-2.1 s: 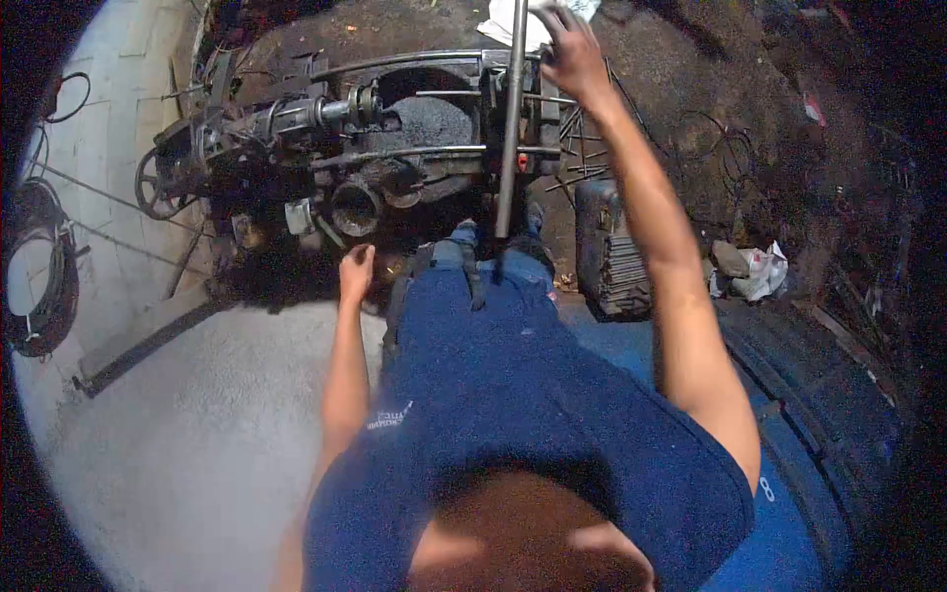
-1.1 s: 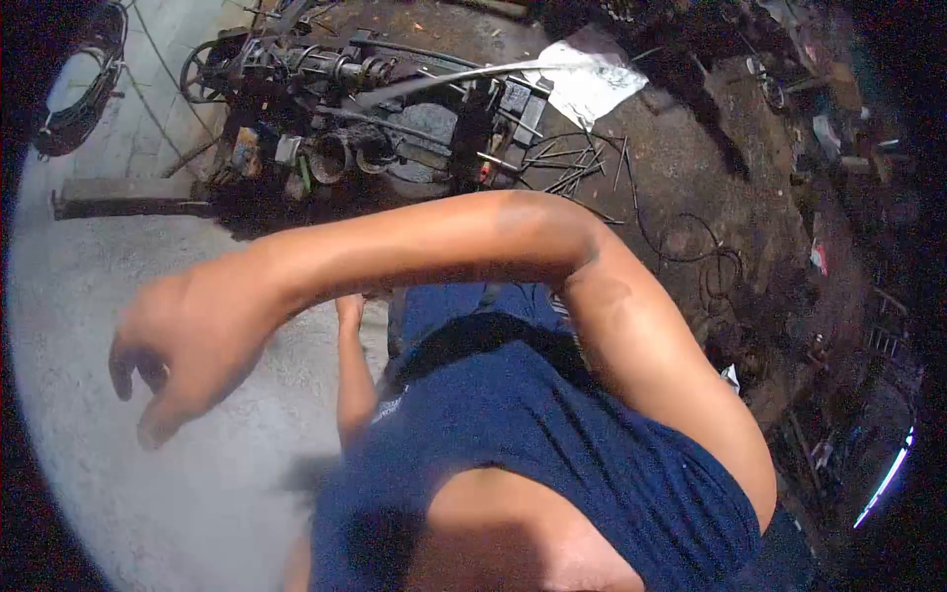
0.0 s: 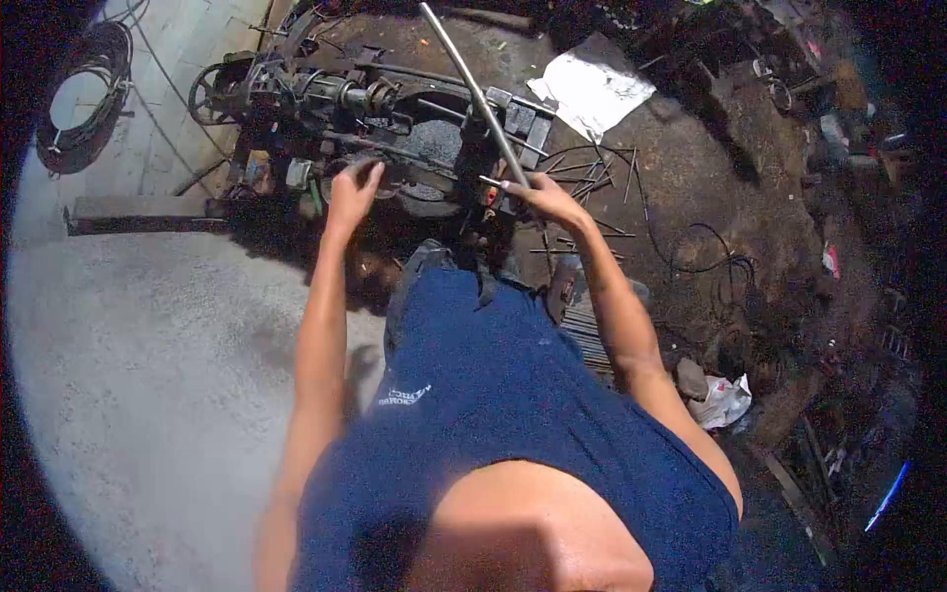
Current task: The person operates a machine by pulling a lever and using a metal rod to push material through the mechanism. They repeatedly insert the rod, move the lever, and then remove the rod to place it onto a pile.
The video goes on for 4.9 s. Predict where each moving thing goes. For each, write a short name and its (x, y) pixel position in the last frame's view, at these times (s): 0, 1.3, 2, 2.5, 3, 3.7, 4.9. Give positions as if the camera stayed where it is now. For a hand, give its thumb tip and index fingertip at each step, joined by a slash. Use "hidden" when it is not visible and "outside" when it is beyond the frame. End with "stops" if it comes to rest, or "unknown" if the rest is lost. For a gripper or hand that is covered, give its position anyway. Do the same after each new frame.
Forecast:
long steel lever bar: (476, 96) (476, 96) (475, 100) (469, 95) (459, 94) (419, 122) (419, 122)
short metal rod workpiece: (441, 110) (440, 110) (436, 108) (436, 108) (436, 108) (436, 108) (419, 110)
left hand: (380, 165)/(373, 160) (416, 158)/(422, 164) (423, 186)/(410, 181) (389, 165)/(380, 154) (422, 164)/(409, 179) (308, 135)/(319, 146) (374, 112)/(379, 100)
right hand: (505, 186)/(510, 192) (571, 91)/(556, 93) (551, 5)/(552, 13) (582, 24)/(577, 32) (558, 236)/(549, 234) (454, 217)/(453, 220) (418, 112)/(425, 115)

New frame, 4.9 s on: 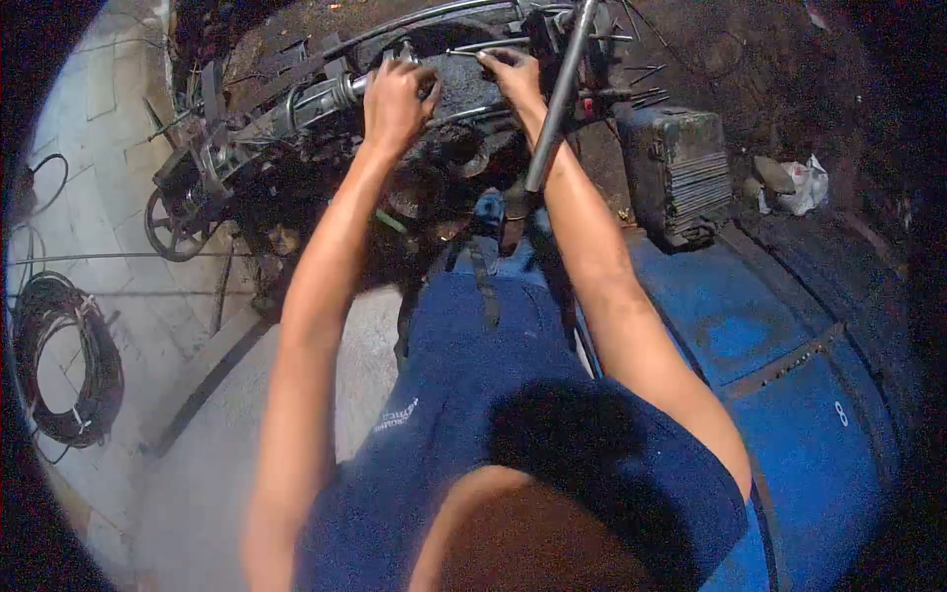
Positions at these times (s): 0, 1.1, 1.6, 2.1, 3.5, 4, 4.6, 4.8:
short metal rod workpiece: (471, 53) (489, 44) stops
left hand: (435, 85)/(429, 67) (448, 55)/(445, 53) (452, 63)/(447, 54) (460, 56)/(451, 43) stops
right hand: (480, 55)/(484, 55) (454, 161)/(471, 132) (481, 125)/(493, 105) (503, 76)/(515, 51) (494, 65)/(498, 37) (497, 77)/(499, 52) (500, 72)/(499, 37) (499, 81)/(497, 49)

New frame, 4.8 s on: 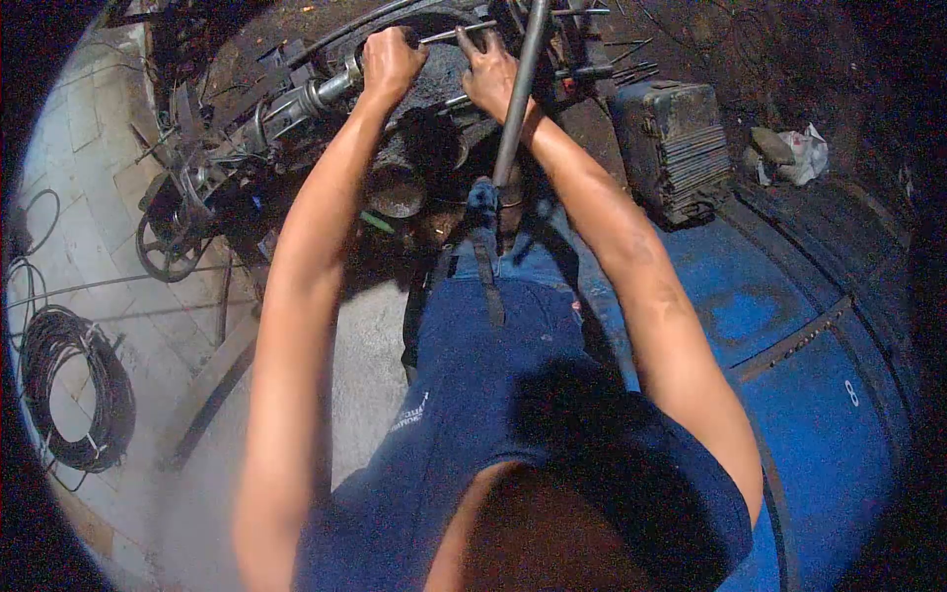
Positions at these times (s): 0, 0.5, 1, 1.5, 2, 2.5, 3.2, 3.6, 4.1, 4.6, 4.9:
small wooden-handled brush: hidden hidden hidden hidden hidden (478, 132) (434, 87) (472, 122) (581, 105) (565, 59) (565, 59)
left hand: (424, 48)/(409, 38) (417, 63)/(410, 54) (402, 207)/(383, 188) (360, 287)/(342, 274) (350, 299)/(327, 286) (358, 288)/(337, 274) (354, 299)/(333, 288) (352, 300)/(331, 288) (354, 299)/(333, 288) (373, 313)/(350, 306) (378, 291)/(353, 283)
right hand: (467, 69)/(462, 36) (462, 82)/(467, 73) (456, 157)/(456, 149) (578, 89)/(573, 83) (574, 80)/(574, 87) (494, 157)/(497, 152) (442, 113)/(445, 102) (481, 150)/(481, 145) (578, 104)/(570, 104) (539, 108)/(545, 99) (577, 161)/(577, 152)

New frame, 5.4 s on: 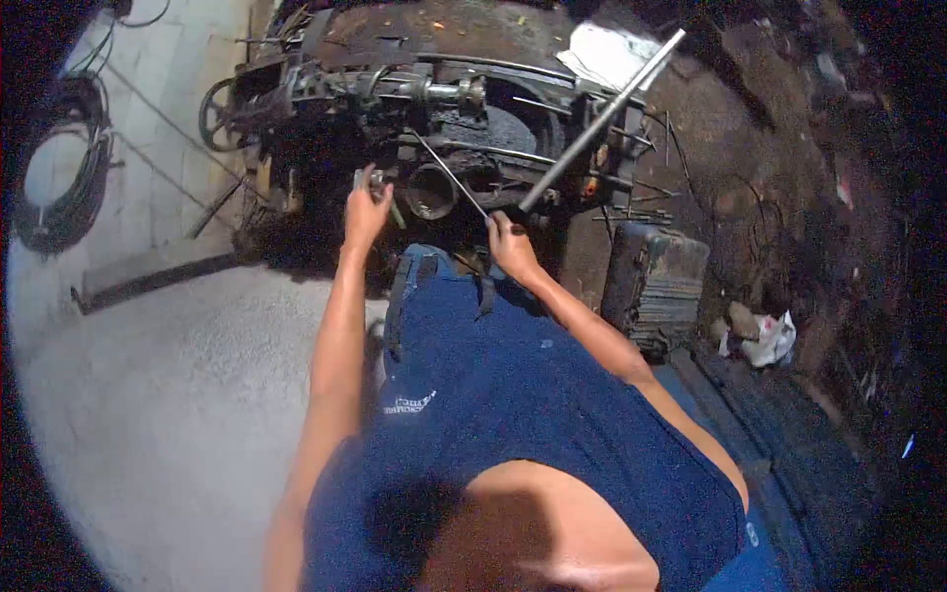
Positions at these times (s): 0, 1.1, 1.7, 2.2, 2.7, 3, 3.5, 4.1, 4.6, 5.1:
long thin metal poking rod: (456, 181) (250, 118) (247, 113) (225, 131) (222, 134) (272, 146) (552, 275) hidden hidden hidden
spoked pulley wheel: (226, 115) (220, 94) (224, 104) (228, 100) (237, 96) (215, 101) (229, 115) stops
green switch handle: (397, 213) (397, 213) (397, 213) (397, 213) (397, 213) (397, 213) (397, 213) (392, 205) (391, 193) hidden
left hand: (390, 187)/(372, 166) (212, 98)/(204, 105) (198, 108)/(205, 112) (199, 106)/(206, 112) (207, 90)/(208, 106) (197, 102)/(184, 100) (348, 210)/(346, 207) (399, 215)/(404, 220) (404, 202)/(389, 200) (449, 53)/(445, 48)
right hand: (491, 221)/(495, 222) (246, 137)/(257, 120) (250, 137)/(254, 125) (227, 134)/(223, 134) (223, 133)/(222, 133) (282, 193)/(291, 200) (550, 268)/(556, 274) (586, 196)/(591, 194) (633, 123)/(637, 117) (584, 92)/(580, 82)

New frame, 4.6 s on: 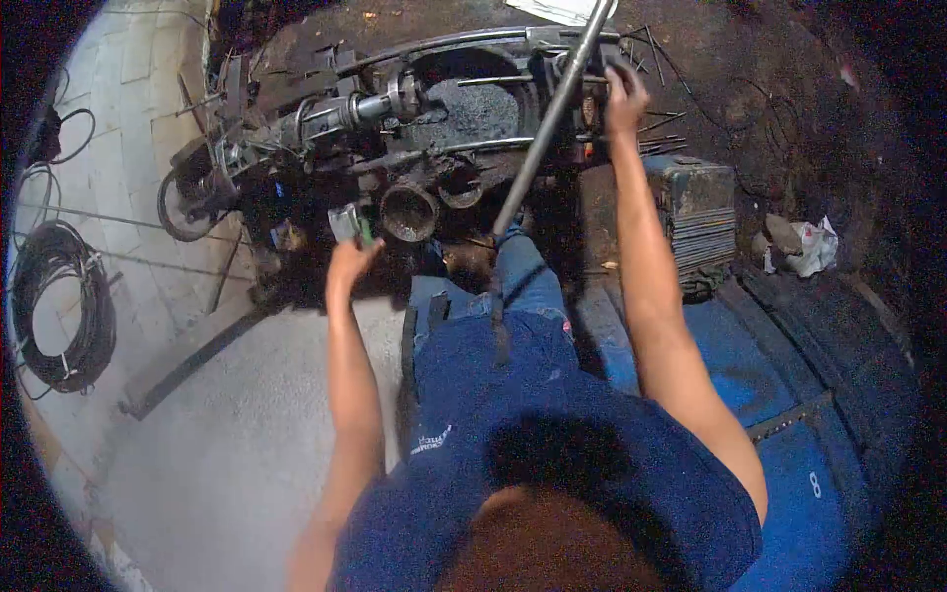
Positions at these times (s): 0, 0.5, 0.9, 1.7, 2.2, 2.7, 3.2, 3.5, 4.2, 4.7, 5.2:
long steel lever bar: (562, 101) (562, 101) (562, 101) (562, 101) (562, 101) (562, 101) (502, 90) (498, 91) (497, 100) (484, 118) (484, 118)
left hand: (379, 241)/(365, 240) (356, 64)/(353, 59) (349, 64)/(349, 59) (349, 65)/(352, 55) (348, 62)/(345, 54) (351, 70)/(331, 58) (365, 238)/(352, 235) (372, 245)/(356, 237) (379, 247)/(360, 237) (380, 259)/(364, 249) (376, 263)/(362, 251)
right hand: (610, 69)/(612, 59) (536, 48)/(526, 37) (519, 43)/(507, 46) (509, 43)/(501, 50) (502, 38)/(495, 47) (548, 39)/(554, 40) (494, 21)/outside (498, 15)/outside (501, 20)/outside (544, 75)/(582, 60) (451, 133)/(454, 92)

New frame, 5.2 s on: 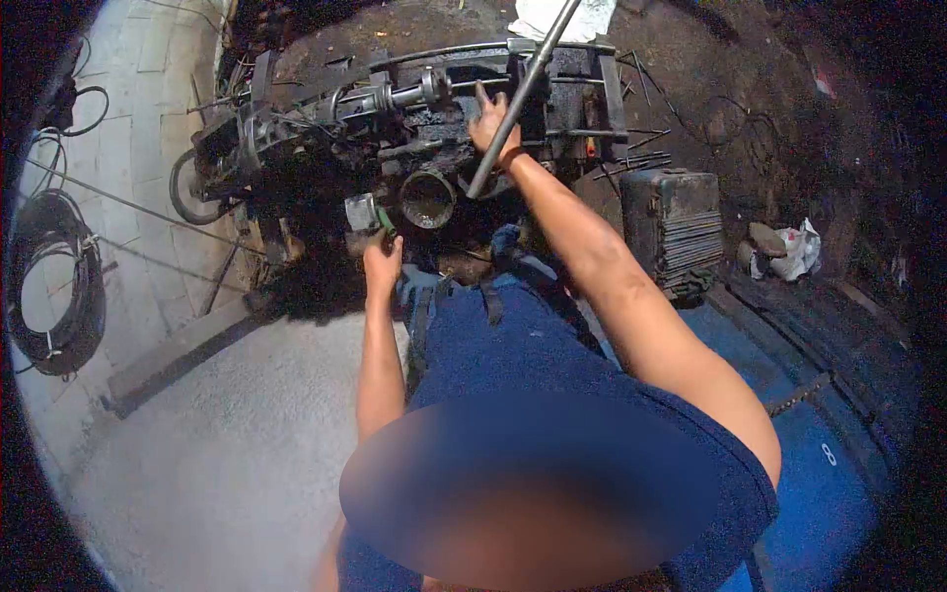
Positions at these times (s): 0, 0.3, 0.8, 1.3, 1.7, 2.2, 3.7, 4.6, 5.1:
long steel lever bar: (525, 86) (525, 86) (525, 86) (529, 70) (534, 66) (527, 72) stops
right hand: (478, 119)/(483, 83) (479, 126)/(482, 97) (561, 87)/(568, 76) (512, 25)/(515, 2) (521, 26)/(527, 5) (514, 33)/(525, 17) (518, 31)/(523, 14) (514, 29)/(523, 18) (509, 31)/(524, 20)

